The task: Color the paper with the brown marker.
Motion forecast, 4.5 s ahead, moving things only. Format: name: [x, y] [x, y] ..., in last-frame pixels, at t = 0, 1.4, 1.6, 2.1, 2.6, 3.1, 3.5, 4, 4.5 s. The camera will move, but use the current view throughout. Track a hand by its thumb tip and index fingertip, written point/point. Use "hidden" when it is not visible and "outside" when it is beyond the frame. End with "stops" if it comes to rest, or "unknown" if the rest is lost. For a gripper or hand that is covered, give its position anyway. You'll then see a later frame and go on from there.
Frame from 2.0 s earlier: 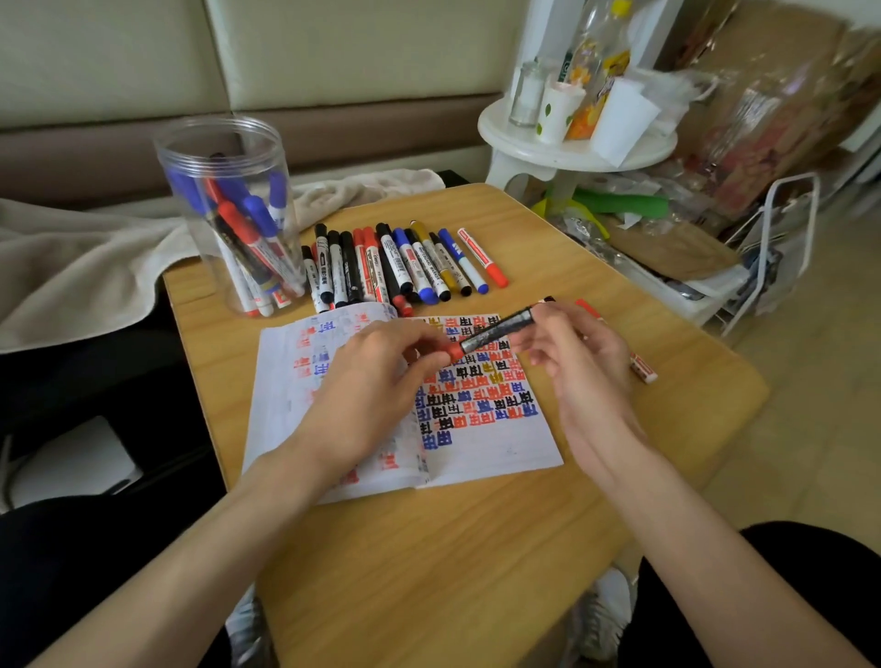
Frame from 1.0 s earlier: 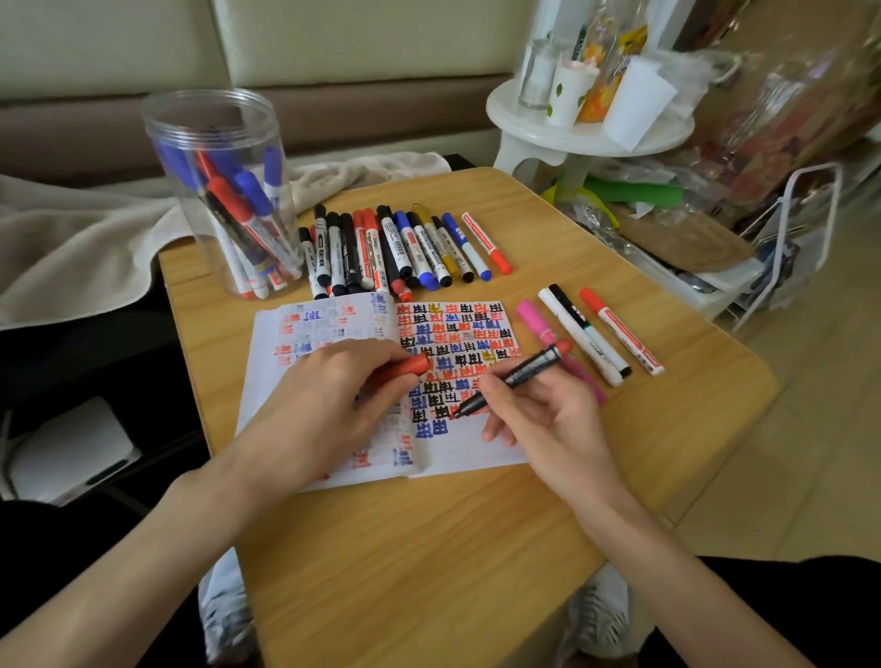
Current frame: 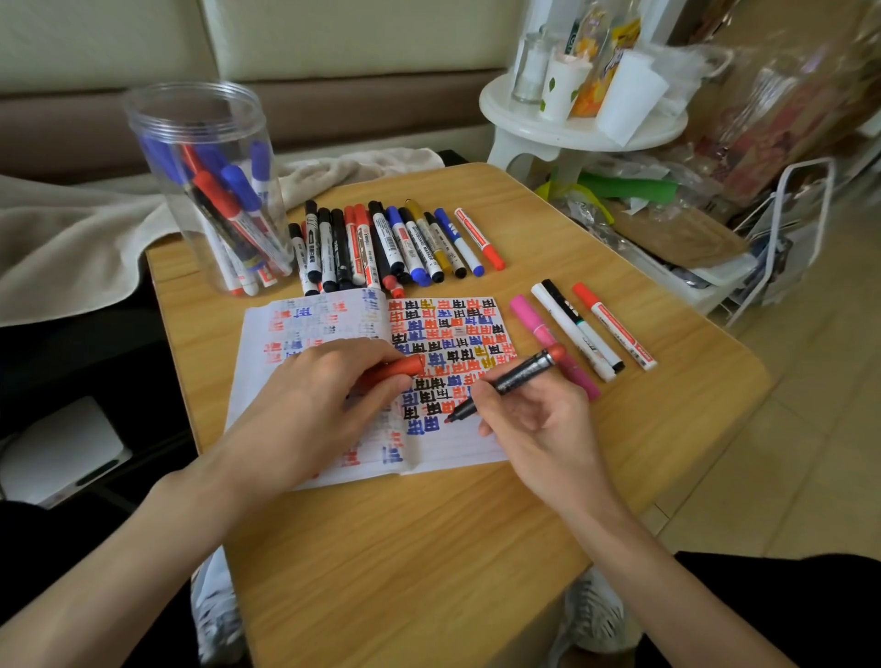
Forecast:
black marker with red-brown ends: [509, 381] [506, 381] [505, 381] [510, 379] [514, 378] [520, 374] [515, 353] [490, 365] [480, 365]
red-brown marker cap: [399, 368] [399, 370] [398, 371] [401, 370] [401, 369] [399, 367] [417, 371] [426, 366] [434, 365]
left hand: [410, 377]/[409, 370] [409, 383]/[410, 370] [410, 383]/[411, 371] [411, 384]/[412, 369] [411, 382]/[412, 371] [408, 380]/[414, 362] [429, 384]/[436, 359] [440, 377]/[449, 356] [446, 369]/[454, 355]
right hand: [477, 392]/[476, 386] [472, 396]/[474, 387] [473, 395]/[473, 388] [477, 389]/[477, 388] [481, 388]/[481, 388] [487, 384]/[489, 381] [497, 360]/[497, 350] [511, 355]/[491, 350] [492, 373]/[491, 354]

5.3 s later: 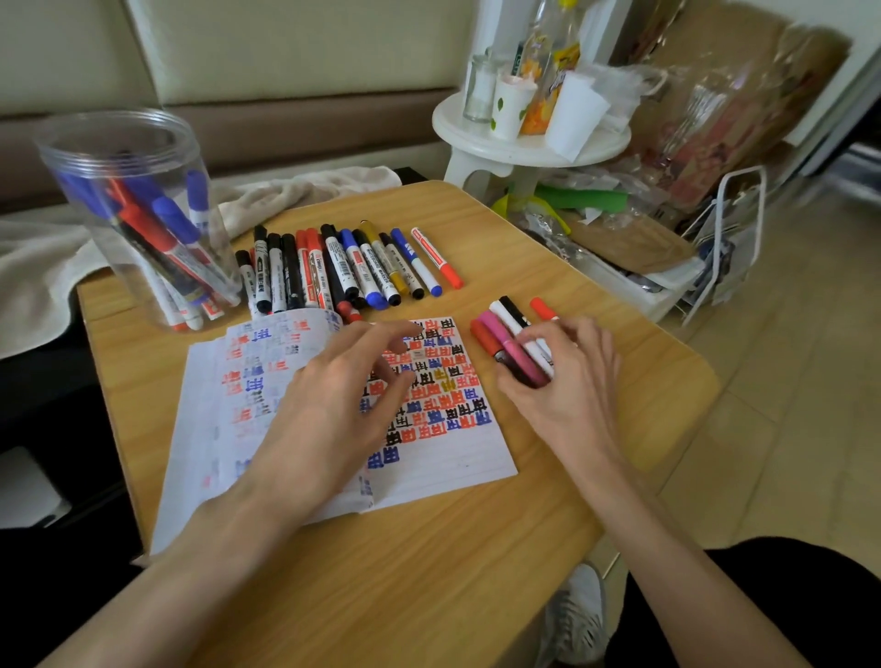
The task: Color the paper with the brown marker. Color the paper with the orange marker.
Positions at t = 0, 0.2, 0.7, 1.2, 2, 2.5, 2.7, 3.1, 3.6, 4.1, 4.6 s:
black marker with red-brown ends: [501, 354] [508, 352] [526, 339] hidden hidden [526, 358] stops
red-brown marker cap: [485, 336] [493, 333] [514, 324] hidden hidden [504, 330] stops
orange and white whiteboard marker: [436, 258] [436, 258] [436, 258] [436, 258] [438, 246] [370, 275] [449, 336] [535, 310] [467, 383] [470, 393] [467, 396]
orange marker cap: [452, 277] [452, 277] [452, 277] [452, 277] [456, 265] [370, 338] [388, 368] [345, 376] [344, 408] [342, 416] [343, 416]
pink marker: [515, 350] [522, 345] [543, 338] [544, 354] stops
white marker with white cap: [526, 340] [529, 338] [553, 336] hidden hidden [551, 344] stops
white marker with black cap: [530, 329] [534, 329] [539, 302] hidden hidden [560, 338] stops
white marker with red cap: [546, 313] [552, 315] [555, 307] [573, 343] stops
left hand: [414, 373]/[422, 327] [416, 372]/[426, 328] [418, 364]/[428, 330] [388, 337]/[396, 308] [352, 301]/[361, 283] [381, 330]/[384, 339] [408, 375]/[408, 363] [352, 363]/[360, 398] [367, 412]/[372, 401] [367, 419]/[373, 411] [369, 421]/[371, 411]
right hand: [500, 370]/[520, 342] [502, 356]/[524, 305] [519, 341]/[538, 309] [466, 311]/[485, 276] [454, 261]/[466, 269] [395, 346]/[392, 338] [410, 341]/[405, 364] [505, 302]/[490, 325] [427, 395]/[428, 398] [429, 407]/[433, 410] [423, 412]/[426, 412]

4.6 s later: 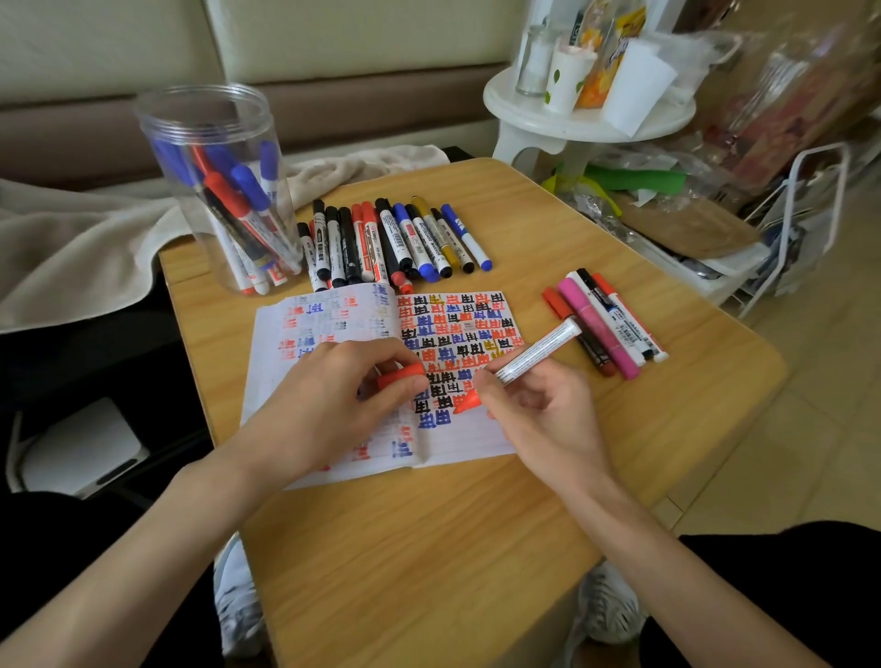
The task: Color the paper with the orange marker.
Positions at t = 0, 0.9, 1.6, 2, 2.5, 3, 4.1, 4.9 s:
orange and white whiteboard marker: [520, 364] [525, 364] [527, 364] [520, 365] [525, 363] [528, 363] [535, 346] [476, 340]
orange marker cap: [401, 376] [401, 375] [402, 376] [401, 375] [402, 376] [401, 376] [418, 367] [417, 347]
left hand: [427, 380]/[427, 373] [428, 381]/[426, 373] [429, 379]/[425, 374] [429, 381]/[427, 372] [428, 382]/[428, 370] [428, 381]/[428, 372] [429, 385]/[437, 361] [431, 360]/[437, 339]
right hand: [476, 378]/[479, 377] [481, 378]/[487, 378] [483, 377]/[486, 377] [478, 379]/[480, 378] [482, 374]/[485, 376] [486, 373]/[490, 371] [499, 355]/[503, 350] [510, 337]/[507, 326]

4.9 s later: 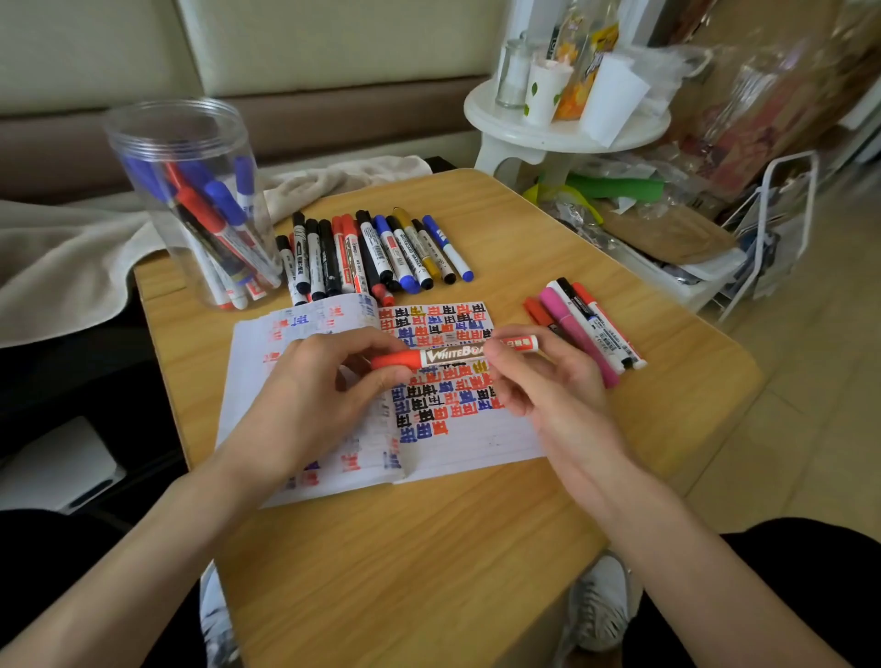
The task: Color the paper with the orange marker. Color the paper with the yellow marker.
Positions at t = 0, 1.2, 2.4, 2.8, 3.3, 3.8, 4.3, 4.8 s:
orange and white whiteboard marker: [456, 353] [335, 274] [251, 226] stops
orange marker cap: [396, 361] [304, 228] [237, 188] stops
yellow marker with white label: [417, 242] [417, 242] [417, 242] [417, 242] [417, 242] [415, 237] [436, 240] [499, 296]
yellow marker cap: [402, 216] [402, 216] [402, 216] [402, 216] [402, 216] [399, 215] [414, 233] [451, 338]
left hand: [409, 375]/[415, 353] [322, 247]/[324, 225] [191, 119]/[183, 160] [222, 156]/[178, 108] [381, 280]/[387, 266] [380, 280]/[389, 268] [377, 287]/[382, 269] [440, 334]/[432, 280]
right hand: [488, 349]/[485, 338] [413, 332]/[420, 292] [383, 321]/[382, 289] [392, 313]/[392, 284] [440, 291]/[447, 267] [431, 259]/[440, 279] [464, 246]/[471, 246] [561, 240]/[547, 248]

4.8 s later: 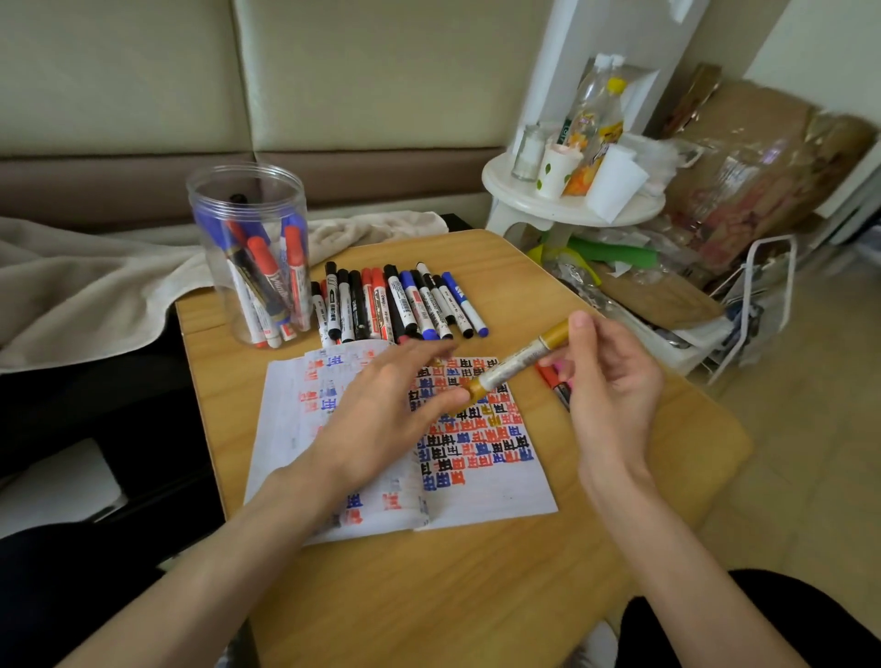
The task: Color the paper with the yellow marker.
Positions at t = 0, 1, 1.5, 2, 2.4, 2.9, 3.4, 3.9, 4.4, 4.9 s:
yellow marker with white label: [520, 359] [596, 360] [546, 423] [538, 437] [536, 441] [542, 441] [546, 442] [548, 441] [552, 440] [544, 444]
yellow marker cap: [471, 393] [428, 405] [418, 411] stops
left hand: [468, 392]/[460, 341] [432, 398]/[430, 423] [437, 416]/[441, 395] [439, 422]/[439, 403] stops
right hand: [581, 319]/[566, 323] [579, 358]/[555, 361] [509, 424]/[505, 426] [496, 443]/[500, 441] [493, 450]/[498, 445] [497, 450]/[503, 448] [503, 454]/[509, 451] [503, 447]/[509, 445] [506, 445]/[511, 444] [500, 457]/[507, 456]

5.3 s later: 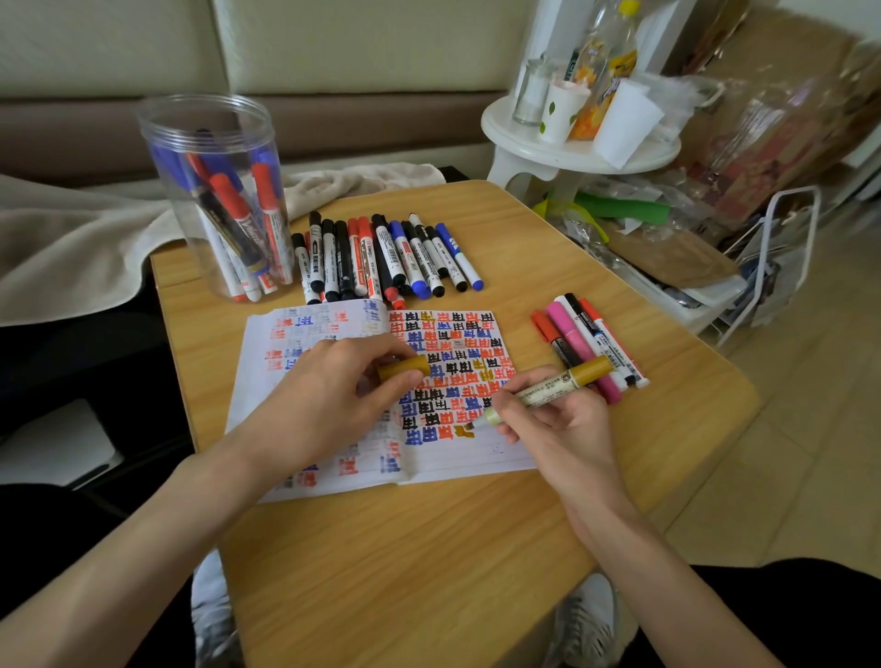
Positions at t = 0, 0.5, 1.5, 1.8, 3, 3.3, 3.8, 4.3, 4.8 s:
yellow marker with white label: [544, 391] [530, 395] [537, 395] [543, 393] [534, 365] [494, 363] [478, 364] [462, 356] [393, 258]
yellow marker cap: [405, 368] [405, 367] [403, 367] [404, 367] [432, 377] [428, 362] [417, 360] [402, 353] [345, 226]
left hand: [420, 373]/[424, 359] [422, 373]/[423, 361] [420, 375]/[424, 361] [421, 376]/[425, 361] [446, 394]/[445, 361] [447, 379]/[439, 348] [437, 376]/[432, 351] [420, 362]/[419, 339] [364, 227]/[368, 229]
right hand: [497, 400]/[503, 397] [485, 402]/[491, 399] [490, 407]/[495, 408] [497, 397]/[501, 398] [499, 369]/[496, 360] [509, 352]/[486, 347] [490, 374]/[491, 350] [472, 365]/[473, 343] [457, 314]/[456, 301]

